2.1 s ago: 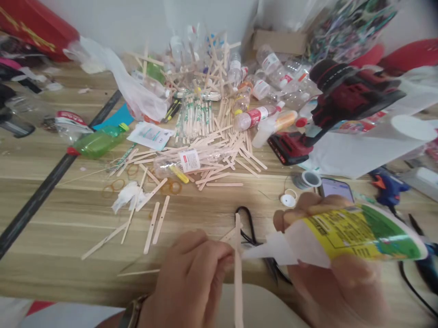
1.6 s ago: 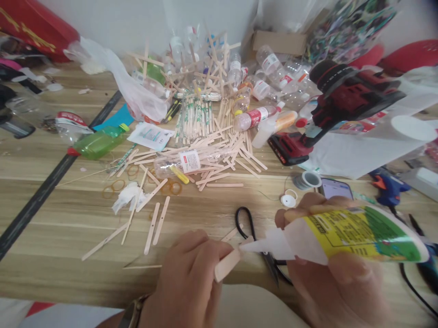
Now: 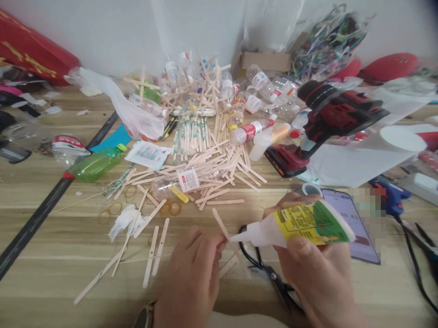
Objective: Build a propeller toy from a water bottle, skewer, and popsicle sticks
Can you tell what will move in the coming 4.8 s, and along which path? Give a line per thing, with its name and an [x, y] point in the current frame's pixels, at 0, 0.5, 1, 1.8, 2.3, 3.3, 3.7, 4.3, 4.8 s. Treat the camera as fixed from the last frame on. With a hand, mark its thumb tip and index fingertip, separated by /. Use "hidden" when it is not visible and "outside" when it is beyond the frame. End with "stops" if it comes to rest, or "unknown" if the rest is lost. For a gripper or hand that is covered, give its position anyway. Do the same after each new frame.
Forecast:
glue bottle with yellow-green label: [301, 225] [302, 226] [301, 226] [295, 216] [266, 202] [256, 193] stops
bamboo skewer with popsicle stick blade: [198, 249] [180, 255] [175, 256] [175, 256] [168, 239] [165, 235] [164, 234] stops
wooden popsicle stick with center hole: [228, 266] [228, 266] [228, 266] [228, 266] [228, 266] [228, 266] [228, 266] [211, 293] [214, 298]
left hand: [208, 248]/[225, 248] [212, 246]/[226, 249] [212, 246]/[223, 248] [217, 246]/[224, 250] [211, 219]/[216, 221] [208, 209]/[210, 213] [207, 209]/[211, 213] [203, 207]/[206, 210] [203, 208]/[205, 212]
right hand: [290, 236]/[290, 214] [292, 233]/[290, 210] [292, 233]/[288, 210] [290, 221]/[289, 204] [267, 193]/[270, 196] [251, 232]/[250, 241] [230, 259]/[228, 260] [214, 278]/[218, 270] [214, 286]/[215, 281]

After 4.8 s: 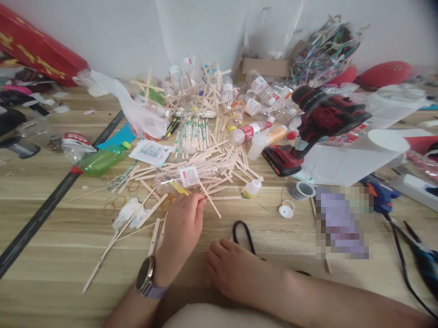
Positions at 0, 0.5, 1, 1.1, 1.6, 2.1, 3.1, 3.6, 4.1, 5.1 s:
bamboo skewer with popsicle stick blade: [164, 220] [163, 220] [161, 220] [160, 220] [158, 219] [170, 225] [174, 231] [174, 234] [174, 238] [181, 241]
wooden popsicle stick with center hole: [210, 272] [213, 275] [210, 251] [211, 250] [198, 271] [226, 208] [224, 208] [227, 215] [230, 218] [228, 222]
left hand: [202, 200]/[204, 204] [201, 199]/[203, 203] [198, 197]/[200, 201] [198, 197]/[200, 200] [193, 196]/[196, 199] [208, 212]/[214, 215] [213, 217]/[219, 222] [216, 222]/[222, 228] [219, 221]/[224, 230] [221, 225]/[227, 237]
right hand: [211, 275]/[213, 271] [215, 269]/[216, 263] [208, 261]/[211, 257] [207, 260]/[209, 255] [207, 260]/[209, 260] [237, 206]/[230, 202] [230, 214]/[229, 217] [230, 215]/[230, 221] [230, 219]/[237, 228] [229, 222]/[237, 230]

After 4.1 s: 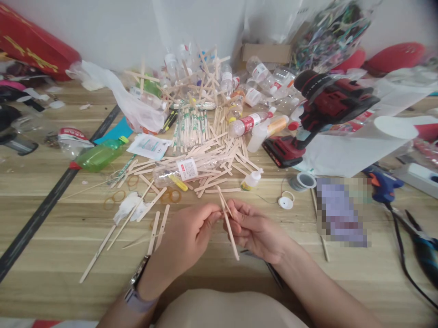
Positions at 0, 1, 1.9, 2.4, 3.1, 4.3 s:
bamboo skewer with popsicle stick blade: [172, 230] [180, 233] [180, 233] [175, 234] [177, 229] [116, 167]
wooden popsicle stick with center hole: [227, 209] [228, 213] [230, 215] [225, 212] [222, 220] [224, 206]
left hand: [217, 213]/[222, 221] [219, 217]/[226, 228] [228, 219]/[231, 233] [223, 215]/[216, 236] [232, 223]/[220, 239] [232, 242]/[240, 232]
right hand: [228, 210]/[236, 219] [228, 214]/[235, 222] [232, 214]/[238, 224] [229, 211]/[234, 224] [228, 219]/[234, 229] [220, 225]/[231, 242]

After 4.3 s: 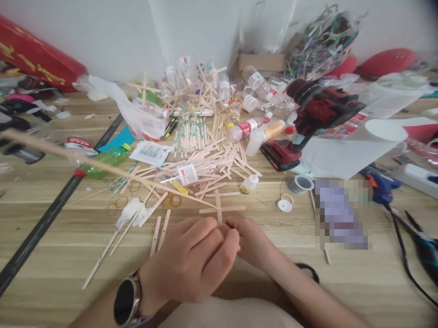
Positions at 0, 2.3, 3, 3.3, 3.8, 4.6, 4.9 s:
bamboo skewer with popsicle stick blade: [120, 173] [232, 180] [242, 187] [271, 158] [227, 184] [256, 184] [265, 199]
wooden popsicle stick with center hole: [222, 210] [222, 215] [222, 215] [221, 211] [228, 216] [198, 212] [187, 205]
left hand: [230, 243]/[238, 233] [215, 214]/[221, 218] [210, 213]/[213, 220] [206, 207]/[214, 204] [215, 219]/[216, 213] [200, 211]/[201, 210] [186, 202]/[188, 203]
right hand: [220, 229]/[231, 245] [225, 214]/[220, 220] [225, 213]/[221, 219] [225, 209]/[224, 216] [214, 216]/[227, 219] [234, 195]/[236, 198] [298, 196]/[300, 196]

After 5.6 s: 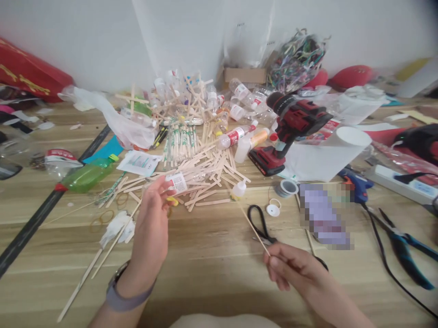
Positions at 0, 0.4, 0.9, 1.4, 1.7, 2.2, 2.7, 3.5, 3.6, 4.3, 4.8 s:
bamboo skewer with popsicle stick blade: [240, 205] [204, 203] [206, 211] [194, 201] [196, 198] [195, 199] [195, 199] [214, 228] [222, 221] [230, 226] [190, 256]
wooden popsicle stick with center hole: hidden hidden hidden [188, 131] [174, 121] [171, 123] [168, 120] hidden hidden [273, 173] [246, 189]
white bottle cap with hole: [273, 210] [273, 210] [276, 210] [233, 236] [216, 258] [212, 262] [212, 265] [213, 249] [219, 240] [261, 185] [226, 205]
left hand: [160, 192]/[171, 182] [211, 218]/[220, 225] [210, 221]/[217, 232] [202, 209]/[209, 220] [204, 202]/[211, 212] [204, 206]/[211, 216] [203, 208]/[211, 220] [220, 213]/[227, 220] [221, 217]/[223, 212] [201, 257]/[205, 278] [224, 214]/[229, 219]
right hand: [265, 254]/[264, 267] [231, 249]/[228, 253] [275, 212]/[271, 206] [232, 241]/[235, 231] [216, 268]/[216, 252] [207, 273]/[209, 258] [207, 276]/[208, 263] [208, 252]/[208, 244] [211, 244]/[209, 238] [262, 186]/[256, 182] [227, 207]/[224, 201]

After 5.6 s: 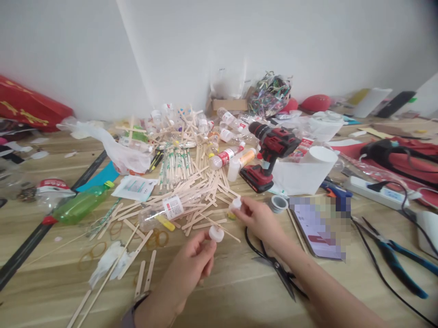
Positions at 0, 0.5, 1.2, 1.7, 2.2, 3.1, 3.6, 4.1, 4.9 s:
glue bottle with yellow-green label: [235, 207] [244, 182] stops
bamboo skewer with popsicle stick blade: [188, 273] [198, 279] [196, 281] [197, 282] [203, 282] [225, 259] [209, 253] [209, 253] hidden
wooden popsicle stick with center hole: [218, 224] [223, 220] [226, 216] [227, 214] hidden hidden hidden hidden hidden
white bottle cap with hole: [216, 234] [219, 224] [219, 223] [224, 221] [230, 218] [248, 211] [227, 203] stops
black scissors: [276, 266] [276, 266] [268, 272] [267, 291] stops
pale rubber band: [272, 223] [272, 223] [272, 223] [272, 221] [249, 243] [245, 247] stops
clear water bottle with red-white label: [172, 209] [172, 209] [172, 209] [172, 209] [172, 209] [172, 209] [179, 205] [188, 243] [211, 259]
gray spool: [279, 204] [279, 204] [279, 204] [279, 204] [279, 204] [279, 204] [279, 204] [279, 204] [272, 210]
left hand: [220, 236]/[220, 238] [225, 228]/[226, 239] [225, 231]/[223, 237] [225, 229]/[231, 230] [230, 229]/[237, 225] [208, 220]/[206, 210] [185, 212]/[177, 192] [195, 234]/[189, 218] [198, 238]/[221, 243]
right hand: [234, 206]/[238, 211] [245, 186]/[245, 182] [268, 275]/[264, 274] [272, 225]/[273, 231] [251, 248]/[250, 253] [241, 213]/[242, 219] [251, 221]/[246, 224] [252, 225]/[248, 229] [266, 218]/[267, 214]

